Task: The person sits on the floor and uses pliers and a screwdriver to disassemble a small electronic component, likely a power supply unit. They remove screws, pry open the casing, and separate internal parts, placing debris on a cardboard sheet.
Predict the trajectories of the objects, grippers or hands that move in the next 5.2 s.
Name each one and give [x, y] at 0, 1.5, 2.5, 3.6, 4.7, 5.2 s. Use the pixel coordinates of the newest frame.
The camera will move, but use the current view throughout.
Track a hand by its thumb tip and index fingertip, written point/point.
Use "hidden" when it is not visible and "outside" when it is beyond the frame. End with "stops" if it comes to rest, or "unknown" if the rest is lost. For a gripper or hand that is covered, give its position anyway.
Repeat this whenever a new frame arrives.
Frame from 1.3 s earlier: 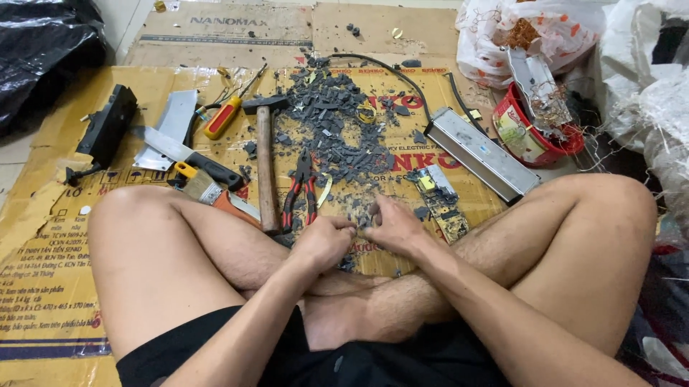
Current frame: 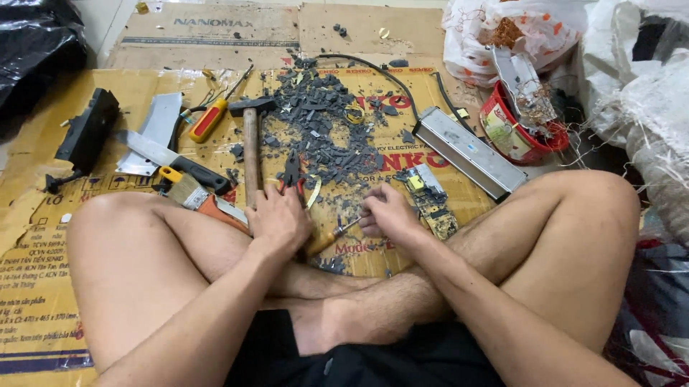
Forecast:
small dark electronic component: [366, 211] [351, 215] [369, 197] [373, 192] [363, 198] [369, 197]
small yellow-handled knife: [205, 195] hidden hidden hidden [332, 222] [332, 225]
left hand: [303, 213]/[289, 202] [199, 167]/[203, 166] [366, 208]/[362, 196] [369, 199]/[369, 192] [354, 206]/[360, 193] [364, 199]/[369, 196]
right hand: [364, 205]/[365, 199] [348, 209]/[348, 207] [374, 205]/[371, 204] [378, 196]/[372, 198] [363, 206]/[365, 203] [362, 201]/[366, 202]

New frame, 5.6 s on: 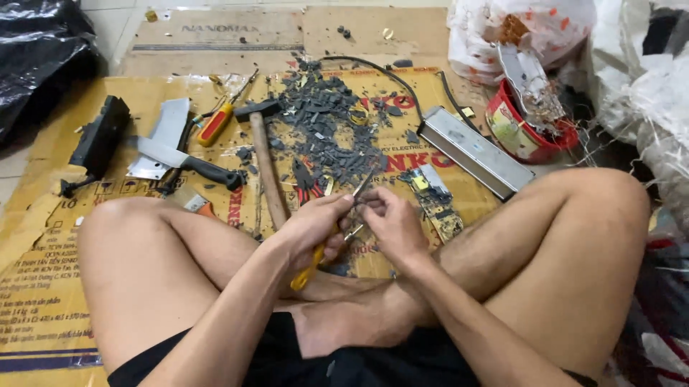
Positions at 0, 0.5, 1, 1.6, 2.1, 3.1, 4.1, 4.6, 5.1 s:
small yellow-handled knife: [332, 229] [333, 231] [329, 235] [332, 227] [319, 239] [325, 246] [332, 236] [326, 243] [329, 244]
left hand: [349, 196]/[355, 201] [341, 200]/[355, 202] [342, 202]/[352, 200] [346, 203]/[354, 204] [340, 199]/[339, 190] [353, 212]/[353, 198] [346, 203]/[345, 192] [348, 211]/[344, 192] [352, 214]/[347, 195]

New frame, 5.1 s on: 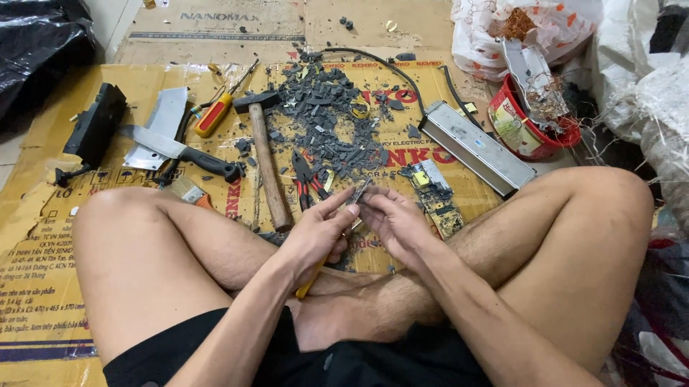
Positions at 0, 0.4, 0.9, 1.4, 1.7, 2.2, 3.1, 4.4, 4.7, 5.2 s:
left hand: [354, 209]/[349, 189] [360, 211]/[357, 197] [367, 204]/[367, 195] [359, 204]/[351, 190] [354, 206]/[351, 188] [351, 198]/[351, 191] [345, 206]/[349, 198] [350, 202]/[353, 188] [354, 205]/[352, 187] [366, 202]/[363, 190]

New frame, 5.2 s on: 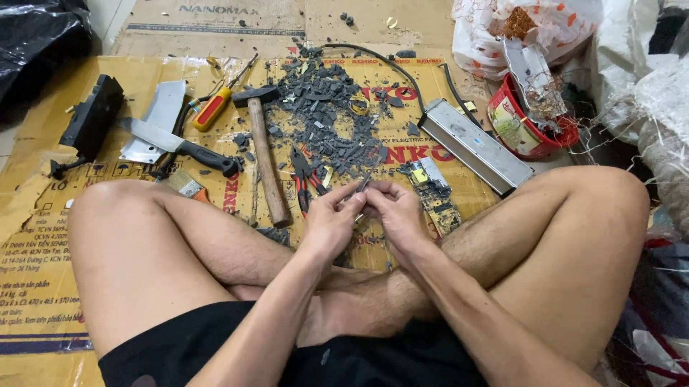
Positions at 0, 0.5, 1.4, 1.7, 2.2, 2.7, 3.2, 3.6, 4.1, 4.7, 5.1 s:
small dark electronic component: [364, 186] [388, 188] [367, 201] [371, 199] [375, 197] [369, 184] [373, 180] [376, 178] [373, 186] [369, 198] [365, 198]
small yellow-handled knife: [339, 220] [363, 230] [306, 188] [319, 184] [371, 179] stops
red and black pliers: [305, 177] [305, 177] [305, 177] [305, 177] [322, 171] [310, 196] [335, 180] [346, 200] [325, 189] stops
left hand: [367, 198]/[363, 185] [351, 191]/[355, 195] [344, 218]/[342, 219] [309, 193]/[308, 195] [320, 191]/[309, 192] [315, 206]/[326, 194] [324, 202]/[329, 194] [334, 218]/[332, 210] [296, 208]/[323, 164] [301, 213]/[332, 167] [310, 215]/[327, 172]
right hand: [360, 191]/[364, 185] [386, 183]/[386, 181] [375, 201]/[377, 193] [374, 199]/[378, 195] [377, 197]/[380, 191] [377, 187]/[379, 182] [381, 182]/[386, 177] [382, 182]/[387, 177] [381, 185]/[382, 181] [370, 197]/[370, 193] [365, 200]/[364, 194]

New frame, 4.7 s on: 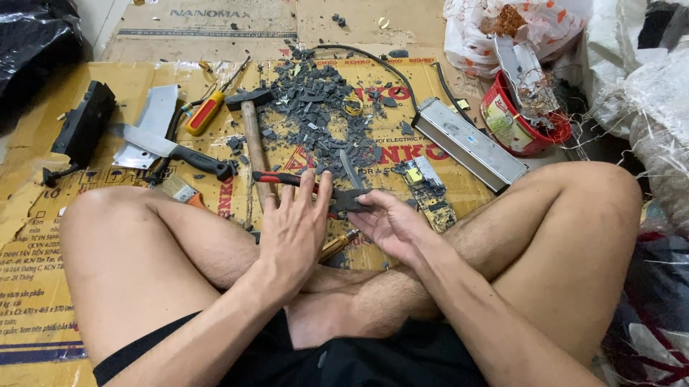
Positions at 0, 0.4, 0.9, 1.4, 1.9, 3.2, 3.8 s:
red and black pliers: [318, 197] [316, 198] [311, 204] [324, 185] [342, 178] [367, 164] [338, 178]
left hand: [296, 217]/[326, 170] [304, 219]/[321, 176] [319, 233]/[316, 200] [341, 209]/[331, 196] [364, 193]/[355, 185] [381, 182]/[372, 173] [341, 197]/[333, 186]
right hand: [364, 200]/[365, 195] [359, 203]/[359, 196] [338, 219]/[336, 205] [320, 252]/[313, 221] [330, 252]/[321, 217] [327, 244]/[334, 211] [359, 206]/[350, 196]

